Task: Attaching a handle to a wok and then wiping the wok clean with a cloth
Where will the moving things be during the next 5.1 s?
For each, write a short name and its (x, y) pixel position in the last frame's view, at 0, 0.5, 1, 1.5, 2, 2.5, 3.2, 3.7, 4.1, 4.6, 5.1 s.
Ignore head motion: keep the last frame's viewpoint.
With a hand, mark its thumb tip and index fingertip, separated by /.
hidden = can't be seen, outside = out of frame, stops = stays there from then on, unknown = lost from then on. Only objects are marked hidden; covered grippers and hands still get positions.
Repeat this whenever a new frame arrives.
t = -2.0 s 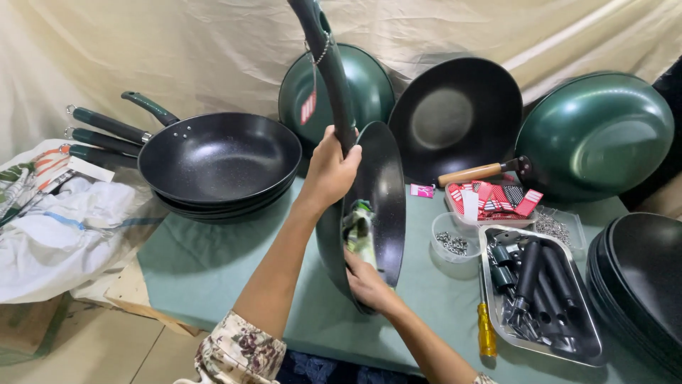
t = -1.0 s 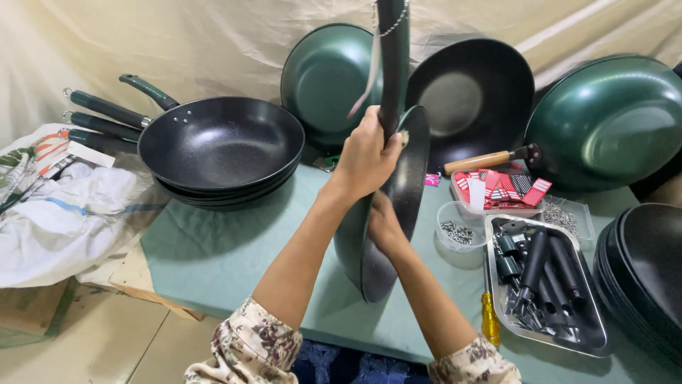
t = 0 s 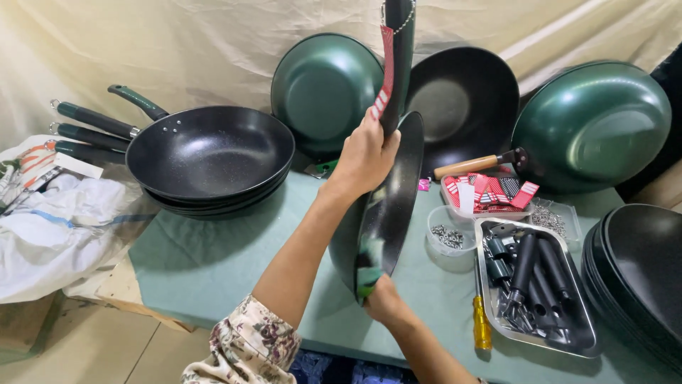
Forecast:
green wok with long handle and red tag: (378, 211) (373, 213) (376, 211) (372, 213) (369, 211) (367, 211) (363, 219) (370, 216) (368, 216) (377, 228) (392, 225)
green leaf-patterned cloth: (370, 267) (402, 174) (377, 222) (396, 182) (400, 195) (395, 132) (389, 165) (398, 161) (386, 176) (403, 187) (279, 162)
left hand: (394, 134)/(383, 119) (403, 136)/(392, 118) (397, 139)/(391, 119) (411, 135)/(386, 129) (394, 137)/(384, 124) (382, 135)/(372, 120) (416, 121)/(390, 115) (384, 157)/(364, 107) (375, 153)/(351, 98) (360, 168)/(339, 120) (256, 176)/(246, 171)
right hand: (352, 280)/(339, 266) (363, 206)/(363, 188) (348, 249)/(350, 233) (363, 216)/(361, 204) (368, 213)/(372, 196) (335, 194)/(336, 178) (379, 208)/(370, 190) (400, 186)/(397, 182) (382, 116)/(408, 62) (375, 97)/(375, 88) (426, 101)/(407, 81)

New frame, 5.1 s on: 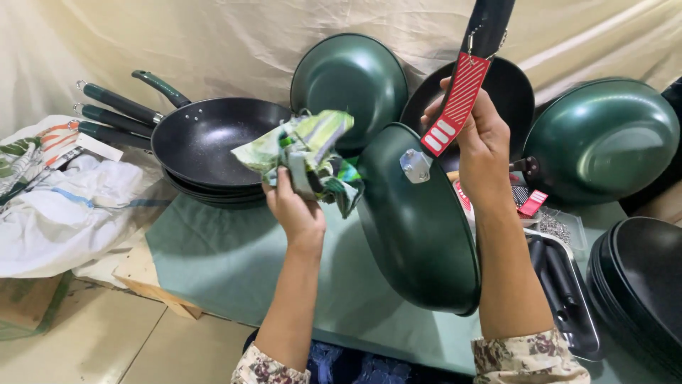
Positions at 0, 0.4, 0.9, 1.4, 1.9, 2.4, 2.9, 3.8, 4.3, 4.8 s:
green wok with long handle and red tag: (418, 222) (443, 225) (479, 214) (501, 226) (479, 217) (478, 223) (477, 224) (461, 200) (463, 209) (459, 231)
green leaf-patterned cloth: (302, 155) (420, 159) (428, 183) (444, 189) (390, 205) (472, 145) (398, 195) (419, 227) (448, 187) (405, 184)
left hand: (279, 166)/(268, 161) (459, 184)/(456, 147) (460, 193)/(430, 163) (484, 209)/(470, 173) (394, 210)/(402, 212) (515, 162)/(512, 138) (409, 188)/(401, 202) (458, 258)/(442, 226) (490, 215)/(482, 177) (410, 188)/(404, 194)
right hand: (464, 105)/(444, 84) (502, 86)/(499, 70) (538, 122)/(548, 113) (564, 160)/(556, 170) (538, 151)/(529, 168) (536, 148)/(528, 165) (546, 155)/(537, 166) (523, 145)/(514, 153) (505, 174)/(504, 168) (534, 162)/(533, 166)

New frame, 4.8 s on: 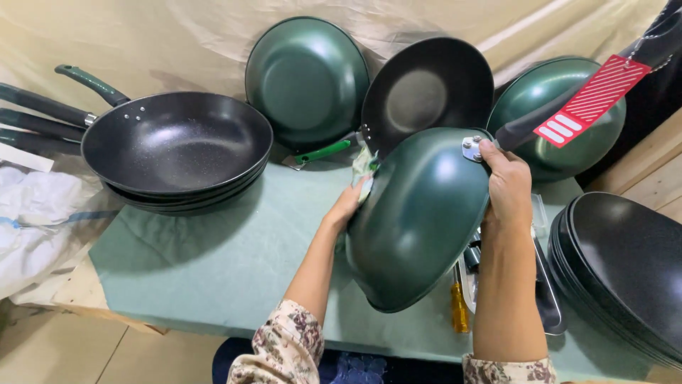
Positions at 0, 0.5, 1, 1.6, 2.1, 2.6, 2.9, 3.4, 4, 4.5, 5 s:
green wok with long handle and red tag: (418, 215) (424, 214) (421, 208) (418, 208) (413, 208) (408, 224) (412, 218) (406, 211) (366, 208) (330, 220) (322, 215)
green leaf-patterned cloth: (364, 171) (360, 217) (353, 234) (408, 167) (342, 218) (389, 139) (394, 118) (338, 227) (288, 322) stops
left hand: (369, 175)/(364, 181) (385, 215)/(378, 191) (374, 237)/(362, 212) (440, 175)/(430, 142) (350, 211)/(358, 222) (415, 148)/(414, 130) (397, 128)/(392, 133) (342, 210)/(349, 225) (327, 271)/(299, 237) (373, 297)/(310, 251) (310, 301)/(272, 252)
right hand: (483, 141)/(483, 146) (466, 130)/(470, 134) (463, 127)/(470, 131) (467, 132)/(469, 133) (464, 134)/(466, 137) (446, 152)/(449, 161) (462, 152)/(460, 159) (447, 136)/(444, 137) (392, 131)/(381, 129) (329, 147)/(332, 113) (274, 188)/(285, 148)

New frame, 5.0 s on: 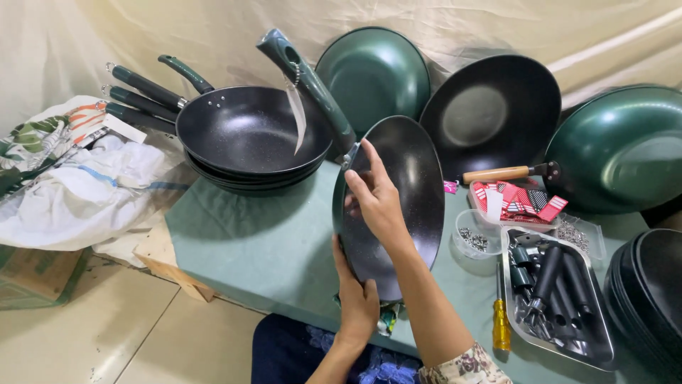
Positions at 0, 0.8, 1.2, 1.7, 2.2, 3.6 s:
green wok with long handle and red tag: (390, 208) (346, 155) (285, 113) (263, 113) (257, 124) (270, 118)
green leaf-patterned cloth: (384, 315) (384, 315) (384, 315) (384, 315) (384, 315) (401, 244)
left hand: (365, 289)/(335, 237) (305, 236)/(256, 193) (252, 165)/(204, 134) (220, 138)/(182, 114) (215, 150)/(182, 134) (392, 287)/(396, 266)
right hand: (350, 177)/(363, 142) (407, 227)/(406, 222) (345, 161)/(348, 155) (318, 146)/(320, 145) (313, 153)/(318, 152) (390, 294)/(392, 272)

